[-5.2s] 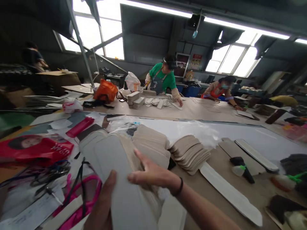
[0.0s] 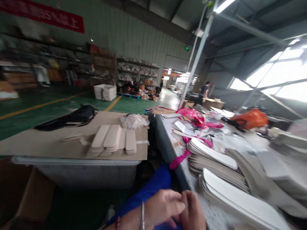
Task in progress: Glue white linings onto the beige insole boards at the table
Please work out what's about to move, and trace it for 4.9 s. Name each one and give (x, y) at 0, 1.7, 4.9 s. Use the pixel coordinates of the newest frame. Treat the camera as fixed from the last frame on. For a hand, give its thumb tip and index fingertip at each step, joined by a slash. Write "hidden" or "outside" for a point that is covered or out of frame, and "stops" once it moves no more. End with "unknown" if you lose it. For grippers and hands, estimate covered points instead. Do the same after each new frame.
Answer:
stack of white-lined insole boards: (237, 203) (227, 189) hidden
left hand: (186, 208)/(187, 205) (200, 176)/(198, 179) unknown
right hand: (179, 195)/(178, 198) (290, 227)/outside unknown

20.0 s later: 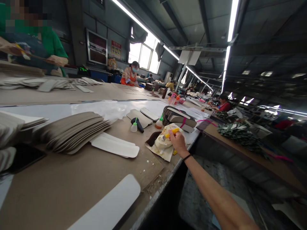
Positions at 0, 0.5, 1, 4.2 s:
yellow-handled glue brush: (172, 132) (177, 138) (165, 159) (147, 187)
right hand: (169, 131)/(170, 135) (177, 134)/(178, 136) (163, 155)/(164, 155) (141, 186)/(140, 184)

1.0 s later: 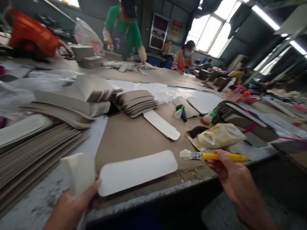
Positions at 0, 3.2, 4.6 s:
bunch of white lining strips: (79, 178) (73, 190) (47, 224)
yellow-handled glue brush: (214, 157) (192, 169) (153, 186)
left hand: (101, 178)/(98, 186) (99, 188)/(96, 190) (72, 210)/(85, 216)
right hand: (215, 151)/(213, 152) (185, 165)/(184, 163) (144, 179)/(140, 184)

